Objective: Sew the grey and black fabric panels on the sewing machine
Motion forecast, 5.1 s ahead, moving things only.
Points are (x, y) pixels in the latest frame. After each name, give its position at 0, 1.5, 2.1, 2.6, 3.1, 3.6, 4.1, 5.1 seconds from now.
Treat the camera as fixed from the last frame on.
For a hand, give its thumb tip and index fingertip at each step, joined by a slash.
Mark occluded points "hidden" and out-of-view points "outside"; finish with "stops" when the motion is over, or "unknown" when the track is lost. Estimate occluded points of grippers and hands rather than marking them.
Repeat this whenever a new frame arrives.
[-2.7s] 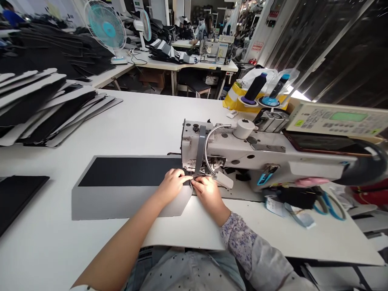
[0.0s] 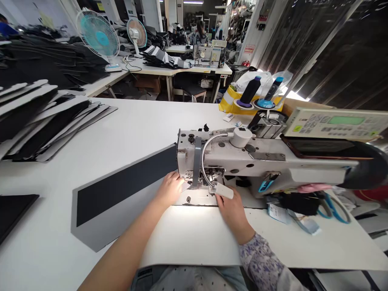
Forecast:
grey and black fabric panel: (126, 198) (153, 228) (151, 232) (152, 231) (155, 205) (157, 198) (156, 200) (153, 206)
small white label: hidden hidden hidden hidden hidden (282, 208) (280, 206) (186, 185)
left hand: (178, 183)/(185, 184) (181, 185)/(182, 183) (182, 195)/(187, 189) (186, 193)/(189, 186) (184, 180)/(183, 181) (184, 196)/(185, 186) (183, 196)/(185, 185) (184, 182)/(181, 180)
right hand: (219, 193)/(216, 190) (227, 191)/(220, 187) (195, 192)/(188, 186) (199, 187)/(191, 181) unknown

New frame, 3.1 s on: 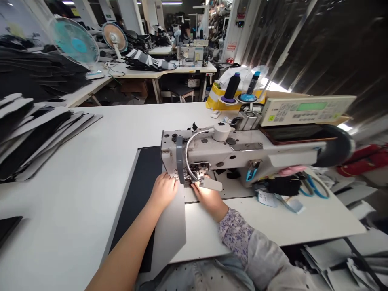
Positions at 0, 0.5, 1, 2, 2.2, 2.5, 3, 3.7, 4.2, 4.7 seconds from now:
grey and black fabric panel: (149, 210) (150, 202) (148, 204) (147, 211) (144, 212) (147, 204) (148, 198) (148, 195) (150, 188) (152, 173)
small white label: hidden (273, 196) (271, 195) (178, 186) (180, 189) (177, 183) hidden hidden hidden hidden
left hand: (175, 181)/(176, 182) (176, 197)/(178, 187) (176, 197)/(178, 186) (176, 183)/(173, 182) (178, 188)/(177, 187) (176, 182)/(175, 184) (173, 179)/(175, 181) (177, 196)/(181, 188) (177, 190)/(179, 186) (171, 190)/(174, 188)

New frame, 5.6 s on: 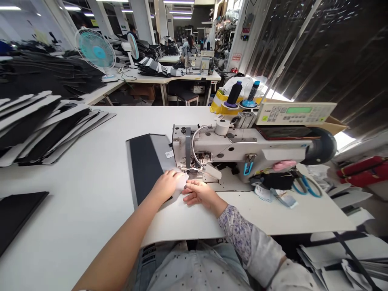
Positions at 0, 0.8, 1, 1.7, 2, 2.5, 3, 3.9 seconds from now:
grey and black fabric panel: (153, 167) (144, 187) (145, 187) (144, 184) (145, 174) (145, 165) (143, 168) (124, 199)
left hand: (176, 180)/(183, 176) (181, 183)/(187, 179) (181, 182)/(186, 178) (181, 196)/(189, 192) (178, 185)/(184, 183) (177, 174)/(180, 175) (176, 174)/(181, 173) (181, 181)/(186, 178)
right hand: (186, 184)/(185, 183) (188, 190)/(191, 194) (189, 192)/(193, 196) (188, 198)/(188, 200) (186, 190)/(186, 188) (186, 181)/(187, 177) (187, 180)/(189, 179) (186, 182)/(186, 184)

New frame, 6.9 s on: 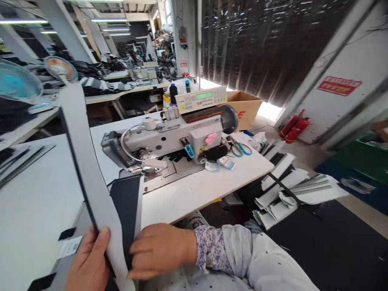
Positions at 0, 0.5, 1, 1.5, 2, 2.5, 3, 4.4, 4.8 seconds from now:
grey and black fabric panel: (112, 222) (72, 266) (69, 270) (79, 275) (88, 271) (93, 265) (99, 246) (111, 185) (109, 176)
long light grey fabric strip: (94, 182) (125, 242) (127, 246) (132, 245) (134, 250) (136, 250) (135, 241) (138, 182) (138, 181)
left hand: (102, 239)/(109, 218) (124, 192)/(128, 189) (136, 182)/(138, 181) (138, 181)/(140, 180) (139, 184)/(141, 182) (135, 190)/(143, 183) (141, 193)/(143, 186) (136, 201)/(143, 193) (138, 201)/(144, 194)
right hand: (130, 276)/(137, 261) (129, 240)/(122, 237) (132, 252)/(132, 250) (137, 251)/(138, 249) (144, 248)/(142, 246) (145, 236)/(146, 237) (146, 221)/(146, 223) (147, 216)/(142, 217) (148, 203)/(142, 202)

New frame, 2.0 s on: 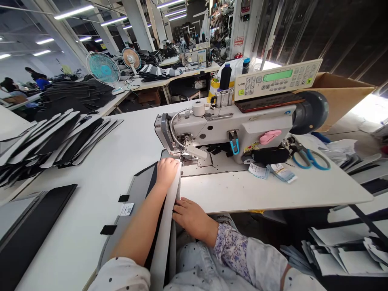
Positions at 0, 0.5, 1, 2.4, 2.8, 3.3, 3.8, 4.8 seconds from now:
grey and black fabric panel: (136, 222) (140, 219) (144, 206) (157, 160) (156, 151) (158, 137) (156, 137) (125, 170)
long light grey fabric strip: (167, 218) (169, 219) (168, 212) (176, 161) (176, 161) (176, 156) (174, 157) (148, 155)
left hand: (177, 164)/(178, 162) (173, 168)/(180, 164) (177, 172)/(180, 167) (173, 178)/(179, 172) (174, 179)/(179, 174) (172, 168)/(178, 164) (172, 162)/(175, 162) (173, 178)/(171, 168)
right hand: (175, 221)/(174, 219) (177, 211)/(178, 213) (179, 199)/(179, 200) (180, 195)/(176, 194) (182, 183)/(177, 180) (182, 173)/(178, 171) (183, 173)/(178, 172) (223, 152)/(240, 144)

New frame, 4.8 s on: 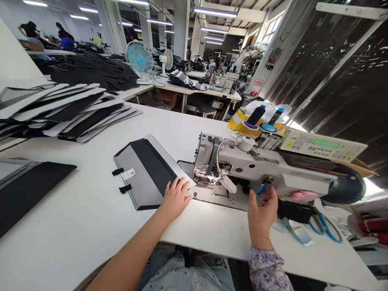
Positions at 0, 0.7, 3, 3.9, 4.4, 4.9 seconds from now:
grey and black fabric panel: (149, 172) (155, 177) (96, 183) (158, 189) (175, 174) (173, 173)
long light grey fabric strip: (170, 162) (177, 166) hidden hidden hidden hidden
blue thread snips: (264, 188) (220, 201) (265, 183) stops
left hand: (189, 196)/(189, 184) (188, 205)/(194, 198) (143, 181)/(140, 175) (158, 235)/(164, 229) (186, 214)/(187, 215) (186, 209)/(186, 213)
right hand: (255, 191)/(271, 188) (219, 205)/(219, 199) (219, 187)/(216, 184) (218, 191)/(215, 185) (207, 200)/(204, 195) (195, 211)/(195, 217)

